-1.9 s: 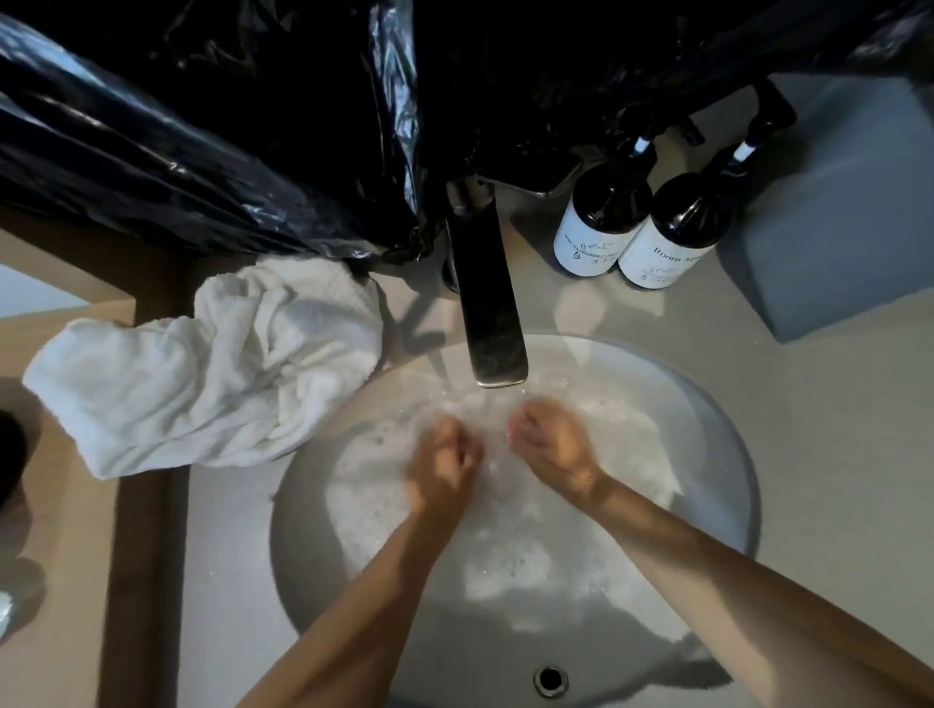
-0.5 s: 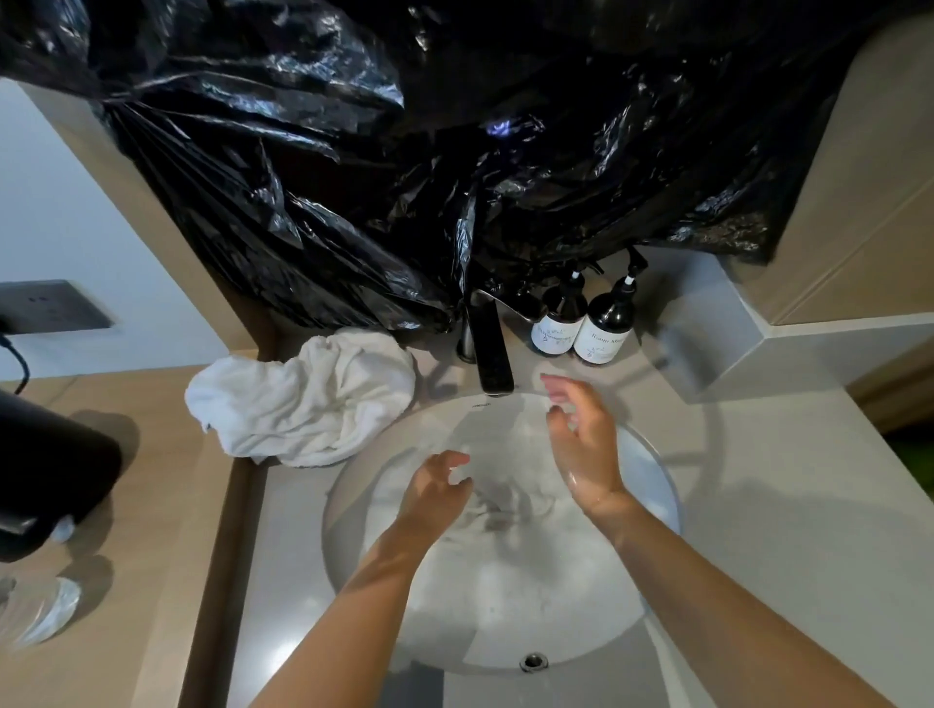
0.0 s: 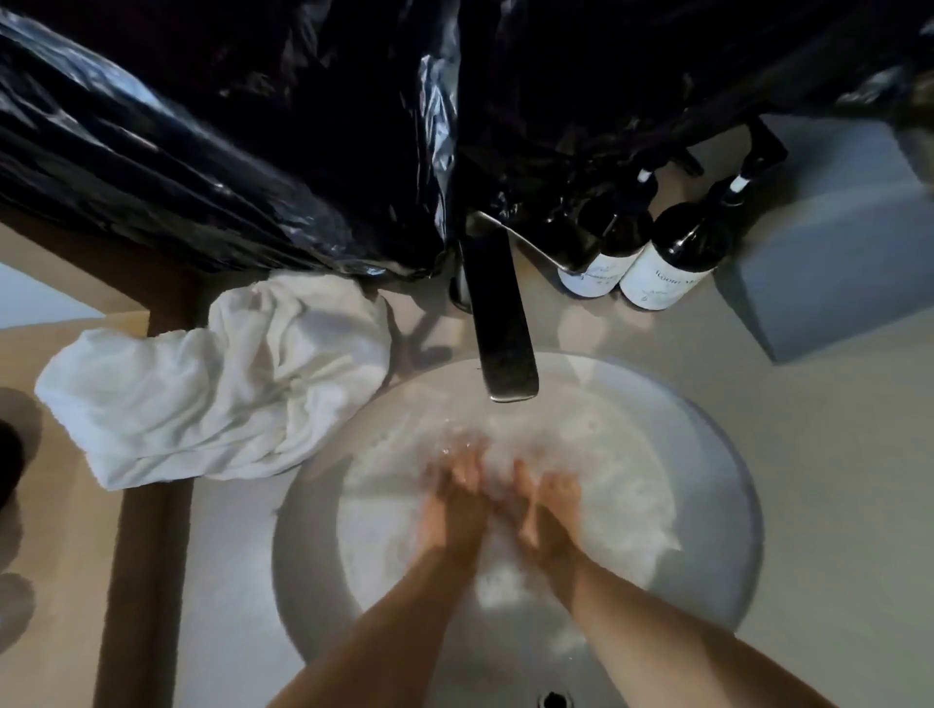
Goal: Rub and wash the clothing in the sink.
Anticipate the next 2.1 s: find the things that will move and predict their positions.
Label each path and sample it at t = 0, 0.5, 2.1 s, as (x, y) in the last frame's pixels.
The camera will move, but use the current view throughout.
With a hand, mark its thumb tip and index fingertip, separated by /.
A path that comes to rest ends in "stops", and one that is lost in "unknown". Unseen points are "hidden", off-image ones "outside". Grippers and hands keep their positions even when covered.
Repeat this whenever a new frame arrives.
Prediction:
small wet white cloth: (517, 465) (511, 467) (526, 493)

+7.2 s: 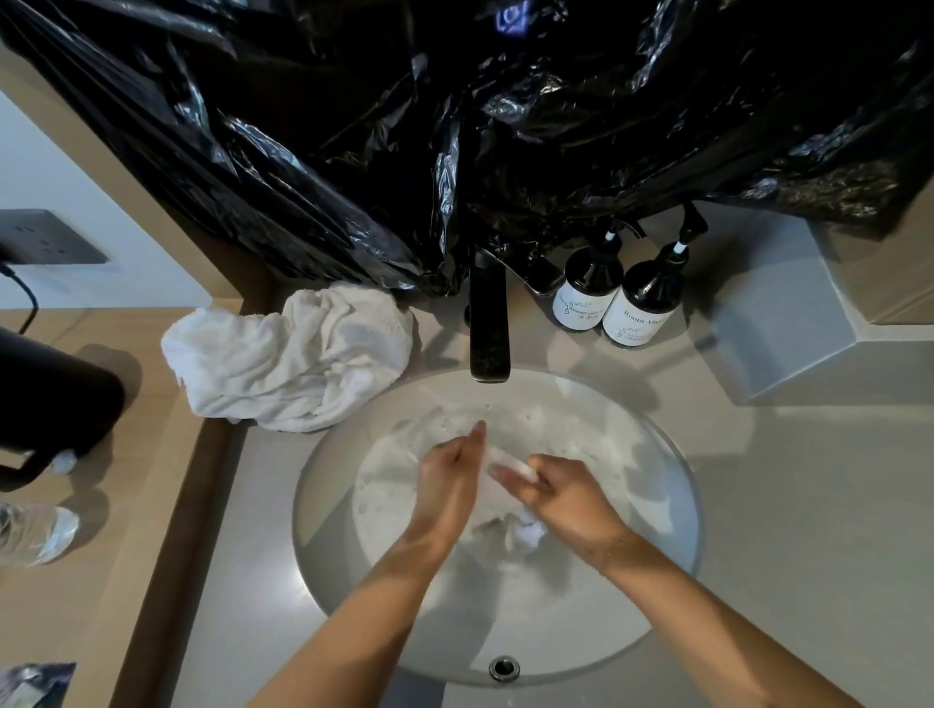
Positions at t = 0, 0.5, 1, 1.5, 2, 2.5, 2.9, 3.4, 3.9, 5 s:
small wet white cloth: (506, 496) (503, 510) (510, 500) (505, 538) (497, 521) (518, 532) (480, 539) (515, 523) (518, 513) (495, 517)
left hand: (477, 420)/(477, 471) (489, 442)/(487, 466) (501, 442)/(510, 461) (494, 415)/(523, 446) (467, 422)/(499, 456) (493, 432)/(518, 481) (457, 413)/(485, 446) (501, 412)/(519, 458) (505, 431)/(528, 470) (472, 473)/(463, 472)
right hand: (498, 463)/(525, 497) (513, 459)/(519, 480) (522, 455)/(515, 468) (505, 396)/(491, 440) (483, 393)/(474, 448) (507, 406)/(503, 457) (470, 420)/(462, 484) (520, 422)/(507, 467) (512, 412)/(508, 462) (496, 480)/(505, 462)

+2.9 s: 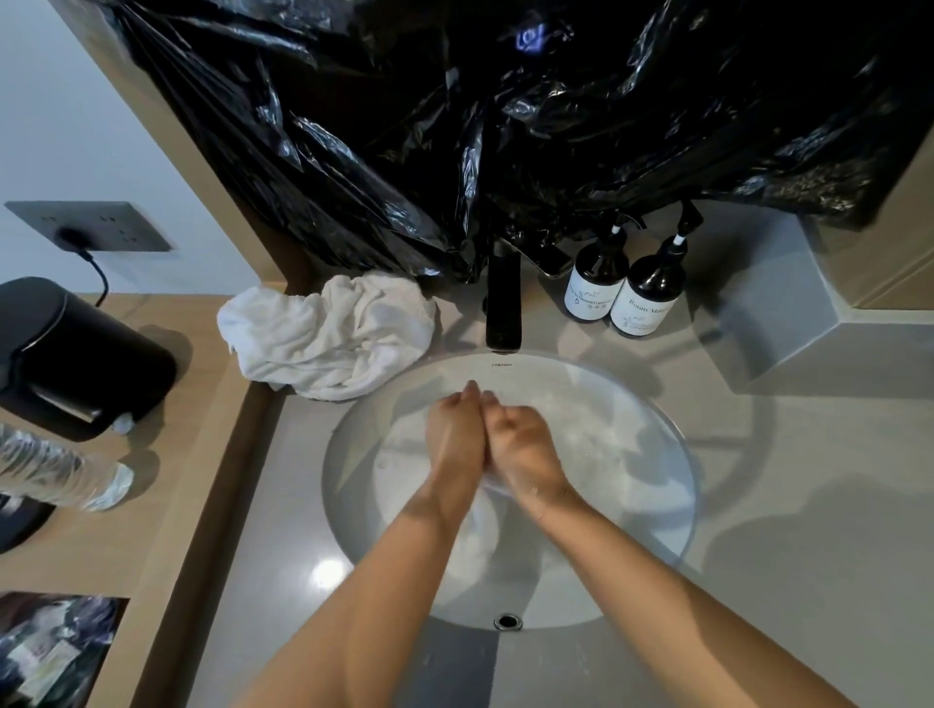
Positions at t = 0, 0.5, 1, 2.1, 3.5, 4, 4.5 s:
small wet white cloth: (489, 496) (521, 484) (524, 476) (504, 495) (532, 451) (513, 504) (516, 472)
left hand: (472, 384)/(496, 413) (512, 384)/(526, 426) (514, 401)/(534, 438) (484, 454)/(476, 454) (448, 480)/(464, 443) (502, 479)/(497, 469) (502, 435)/(497, 444)
right hand: (484, 391)/(474, 445) (528, 395)/(515, 432) (522, 386)/(516, 430) (506, 460)/(515, 446) (587, 436)/(591, 434) (530, 484)/(530, 479) (522, 422)/(535, 444)

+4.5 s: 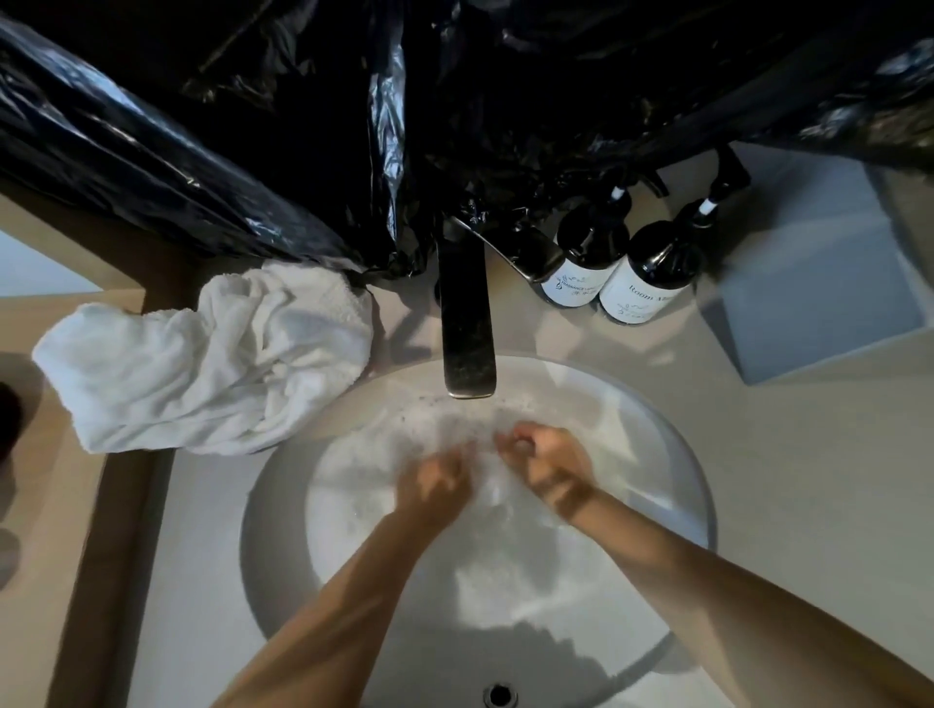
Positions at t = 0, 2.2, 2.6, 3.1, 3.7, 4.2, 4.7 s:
small wet white cloth: (493, 496) (466, 494) (473, 533) (481, 561) (486, 540) (521, 491) (512, 541)
left hand: (473, 451)/(467, 456) (449, 460)/(443, 478) (467, 542)/(456, 516) (472, 510)/(468, 506) (469, 479)/(468, 481) (546, 559)/(519, 478) (506, 536)/(468, 505)
right hand: (496, 436)/(514, 464) (475, 457)/(472, 476) (493, 559)/(490, 550) (483, 494)/(492, 468) (500, 451)/(490, 466) (563, 407)/(579, 456) (617, 445)/(631, 502)

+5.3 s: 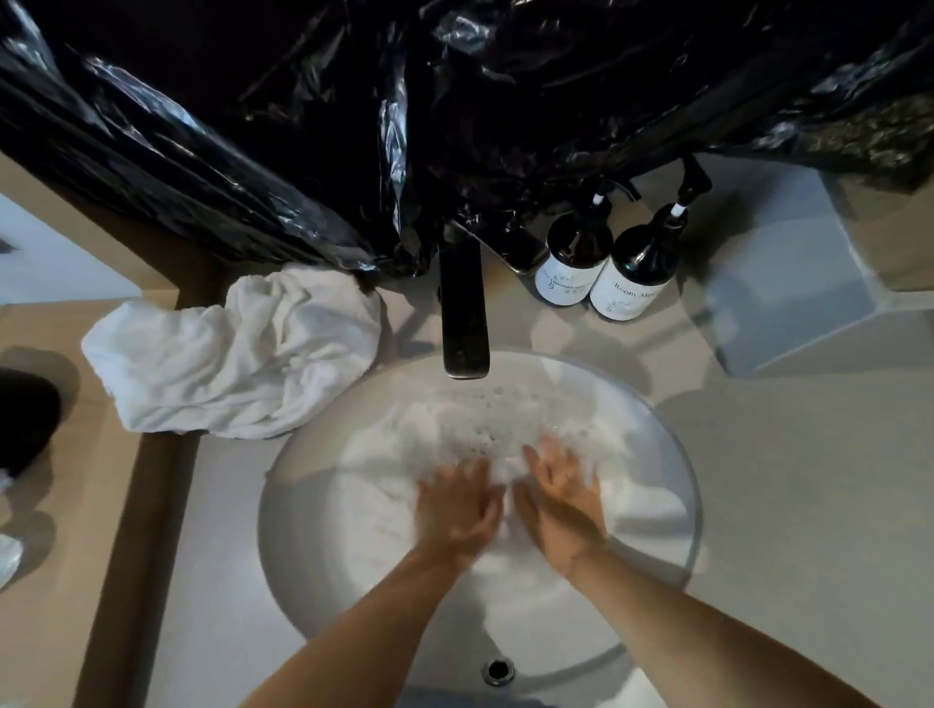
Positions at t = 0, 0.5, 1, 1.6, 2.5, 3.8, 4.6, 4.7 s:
small wet white cloth: (506, 518) (502, 528) (502, 532) (486, 542) (525, 535) (489, 542) (544, 464) (531, 451)
left hand: (497, 495)/(483, 482) (488, 480)/(489, 475) (491, 527)/(466, 524) (492, 495)/(477, 474) (510, 514)/(499, 528) (459, 516)/(450, 500) (568, 477)/(590, 459) (536, 417)/(569, 441)
right hand: (512, 476)/(521, 461) (520, 469)/(518, 469) (509, 531)/(526, 516) (493, 501)/(498, 486) (537, 433)/(528, 472) (500, 503)/(519, 524) (468, 536)/(520, 449) (485, 509)/(513, 456)

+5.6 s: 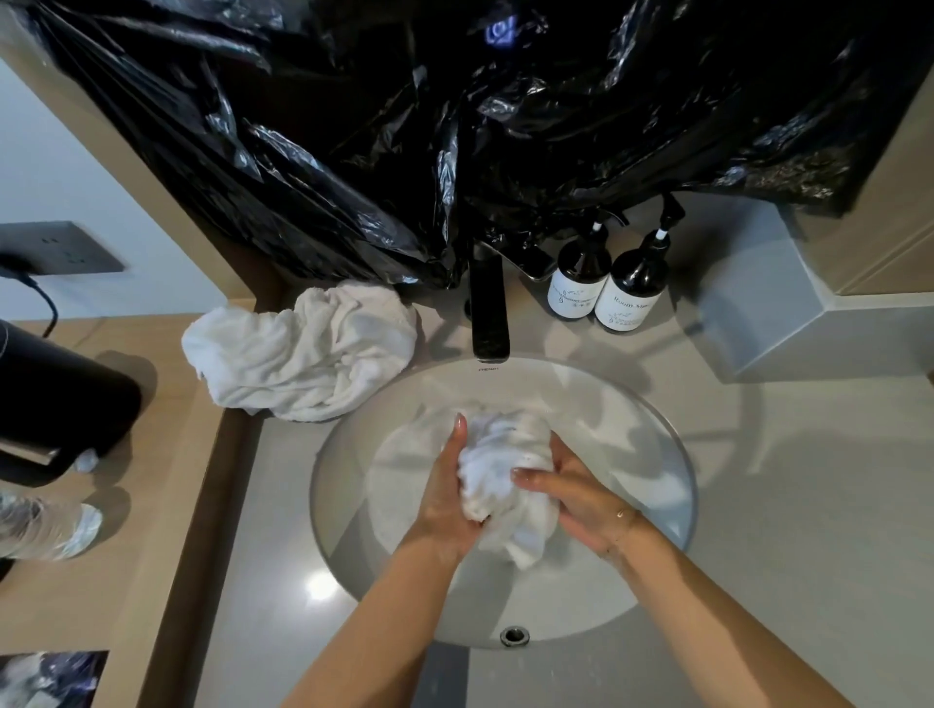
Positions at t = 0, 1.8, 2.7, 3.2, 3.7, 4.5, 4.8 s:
small wet white cloth: (508, 479) (495, 526) (480, 520) (500, 544) (503, 526) (506, 540) (497, 534)
left hand: (462, 417)/(509, 440) (489, 469)/(495, 480) (440, 475)/(433, 501) (497, 489)/(487, 505) (502, 469)/(490, 490) (497, 554)/(493, 538) (498, 544)/(494, 528)
right hand: (506, 479)/(497, 435) (494, 462)/(492, 465) (501, 494)/(523, 513) (506, 500)/(506, 508) (526, 477)/(517, 488) (538, 497)/(523, 485) (491, 481)/(494, 487)

